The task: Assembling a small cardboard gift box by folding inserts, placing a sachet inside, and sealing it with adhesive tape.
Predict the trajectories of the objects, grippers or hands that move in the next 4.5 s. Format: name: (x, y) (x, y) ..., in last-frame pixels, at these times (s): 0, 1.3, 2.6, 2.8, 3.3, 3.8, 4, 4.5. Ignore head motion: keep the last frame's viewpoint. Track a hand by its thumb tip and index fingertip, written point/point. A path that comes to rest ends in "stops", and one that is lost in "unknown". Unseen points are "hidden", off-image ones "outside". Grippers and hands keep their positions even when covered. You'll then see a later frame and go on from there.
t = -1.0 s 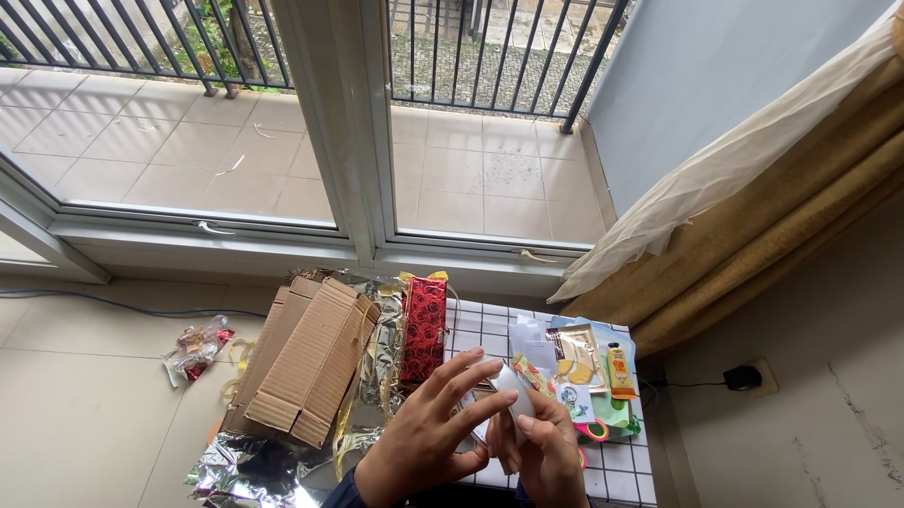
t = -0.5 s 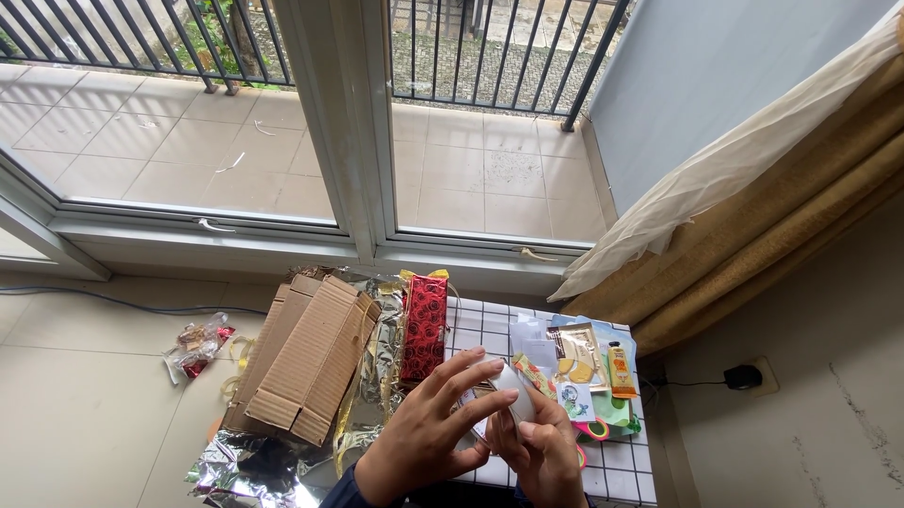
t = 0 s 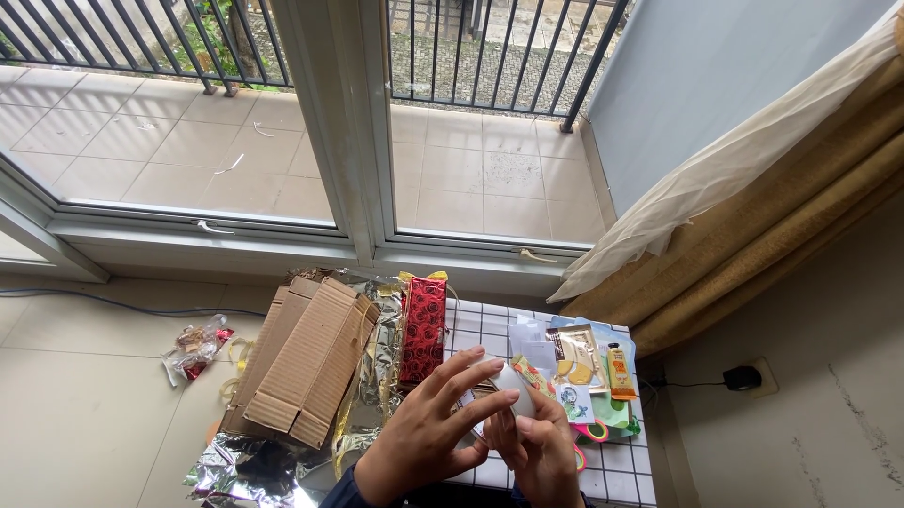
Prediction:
roll of clear adhesive tape: (504, 398) (510, 387) (518, 381) (518, 381) (524, 379) (521, 382) (519, 386) (511, 384)
left hand: (490, 429)/(513, 396) (507, 446)/(501, 375) (474, 402)/(470, 405) (473, 404)/(469, 409) (490, 409)/(488, 384) (480, 400)/(480, 401) (477, 406)/(476, 408) (472, 414)/(469, 416)
right hand: (517, 422)/(512, 434) (523, 438)/(498, 367) (475, 416)/(475, 381) (475, 420)/(478, 402) (482, 418)/(484, 386) (482, 418)/(490, 404) (480, 421)/(488, 423) (483, 417)/(496, 419)

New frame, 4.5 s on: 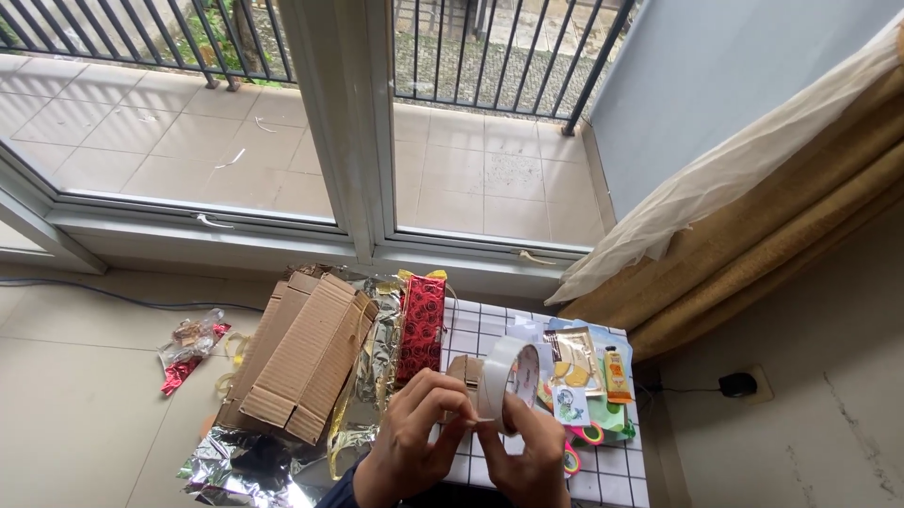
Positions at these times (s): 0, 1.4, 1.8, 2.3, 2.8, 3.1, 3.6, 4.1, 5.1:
roll of clear adhesive tape: (508, 384) (500, 390) (505, 397) (522, 398) (531, 395) (538, 396) (539, 404) (540, 409) (528, 470)
left hand: (469, 413)/(466, 415) (454, 405)/(444, 412) (454, 409)/(437, 413) (431, 407)/(412, 410) (425, 377)/(410, 375) (413, 365)/(400, 360) (407, 377)/(394, 378) (413, 384)/(400, 387) (384, 437)/(378, 440)
right hand: (479, 416)/(492, 419) (474, 414)/(493, 437) (478, 425)/(511, 446) (494, 422)/(527, 447) (512, 416)/(542, 429) (519, 436)/(556, 422) (515, 420)/(540, 410) (515, 422)/(538, 412) (516, 489)/(532, 483)

